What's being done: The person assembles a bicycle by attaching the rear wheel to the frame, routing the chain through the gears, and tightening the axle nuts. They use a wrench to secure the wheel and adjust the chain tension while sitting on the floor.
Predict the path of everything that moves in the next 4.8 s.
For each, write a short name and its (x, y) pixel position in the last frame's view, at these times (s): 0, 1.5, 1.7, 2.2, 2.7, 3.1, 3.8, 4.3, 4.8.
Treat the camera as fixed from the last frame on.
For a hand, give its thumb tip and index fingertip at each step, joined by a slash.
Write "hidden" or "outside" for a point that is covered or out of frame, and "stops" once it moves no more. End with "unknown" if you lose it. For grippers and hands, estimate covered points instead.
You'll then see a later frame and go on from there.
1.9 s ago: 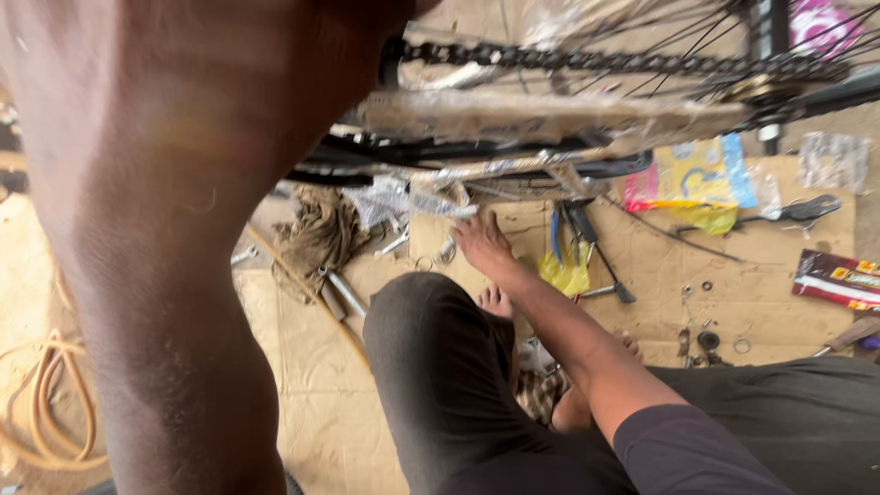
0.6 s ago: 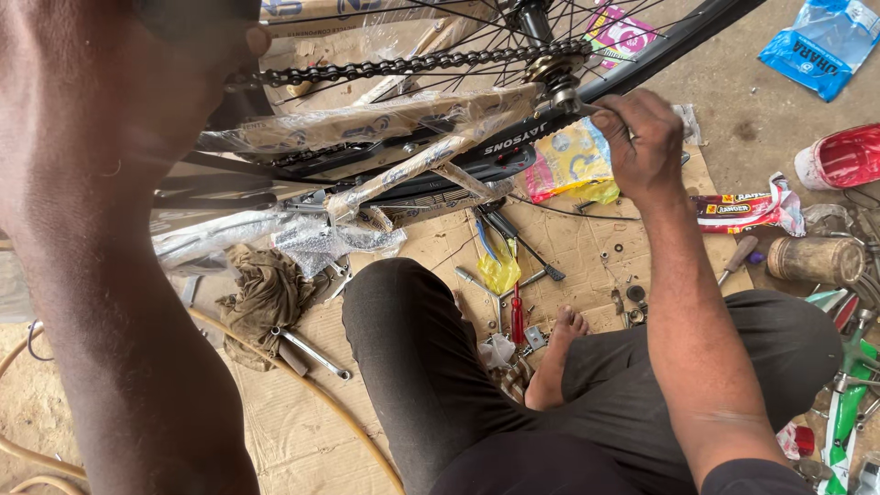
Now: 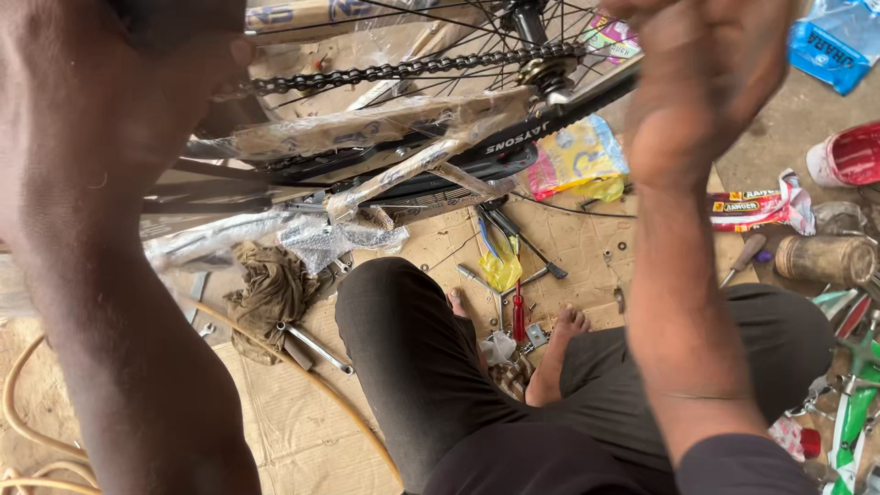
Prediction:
long silver wrench: (619, 76) (610, 120) stops
partly assembled bicycle with wrapped frame: (392, 121) (396, 122) (396, 118) (388, 112) (396, 114) (394, 107) (390, 112) (382, 105) (393, 108)
left hand: (228, 53)/(180, 4) (195, 101)/(205, 58) (251, 137)/(263, 126) (266, 175)/(262, 180) (263, 170)/(220, 155) (269, 171)/(240, 170) (278, 168)/(235, 151) (253, 188)/(236, 186) (276, 172)/(255, 168)
right hand: (644, 75)/(634, 42) (553, 111)/(566, 102) (554, 111)/(568, 103) (551, 108)/(564, 104) (560, 108)/(572, 103) (550, 108)/(566, 96) (551, 109)/(568, 97) (549, 107)/(561, 95) (557, 105)/(567, 89)

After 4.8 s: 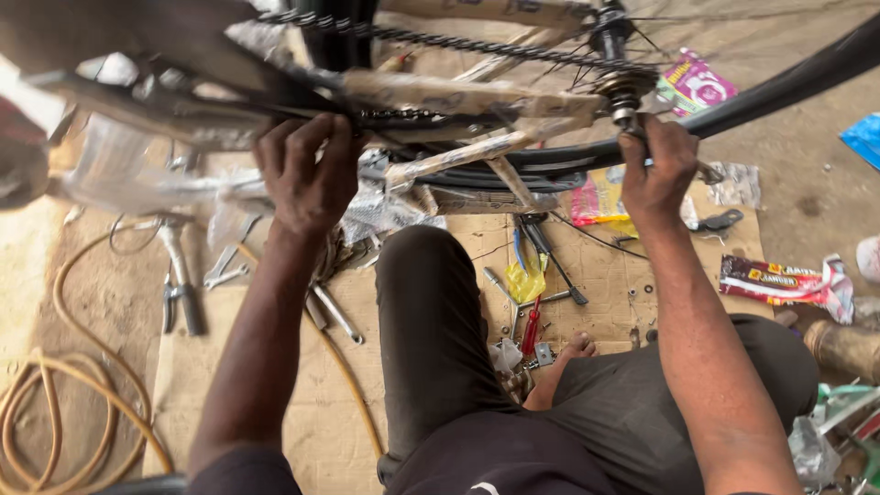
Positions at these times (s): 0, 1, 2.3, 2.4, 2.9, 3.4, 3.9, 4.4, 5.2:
long silver wrench: (670, 150) (670, 148) (676, 152) (675, 150) (669, 151) (665, 155) (574, 165) (737, 123) (720, 136)
partly assembled bicycle with wrapped frame: (474, 99) (473, 96) (484, 107) (477, 104) (482, 102) (490, 98) (453, 110) (451, 113) (447, 107)
left hand: (361, 130)/(345, 121) (351, 148)/(342, 141) outside/(100, 0) outside unknown
right hand: (621, 133)/(634, 120) (622, 131)/(638, 114) (627, 139)/(646, 124) (627, 138)/(646, 124) (623, 135)/(632, 122) (622, 144)/(630, 144) (572, 154)/(570, 142) (634, 143)/(675, 138) (638, 143)/(670, 147)

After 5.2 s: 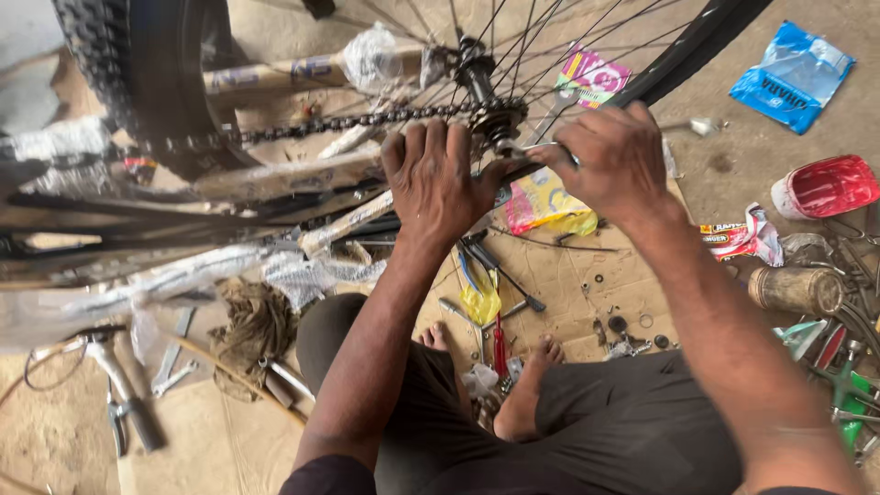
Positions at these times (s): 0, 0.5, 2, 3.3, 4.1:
long silver wrench: (605, 136) (550, 174) (618, 124) hidden (572, 172)
partly assembled bicycle with wrapped frame: (333, 172) (336, 179) (333, 164) (322, 165) (328, 193)
left hand: (510, 162)/(466, 146) (507, 165)/(463, 148) (510, 155)/(466, 137) (508, 153)/(466, 127) (515, 162)/(464, 142)
right hand: (534, 158)/(565, 155) (521, 154)/(530, 151) (561, 147)/(608, 142) unknown

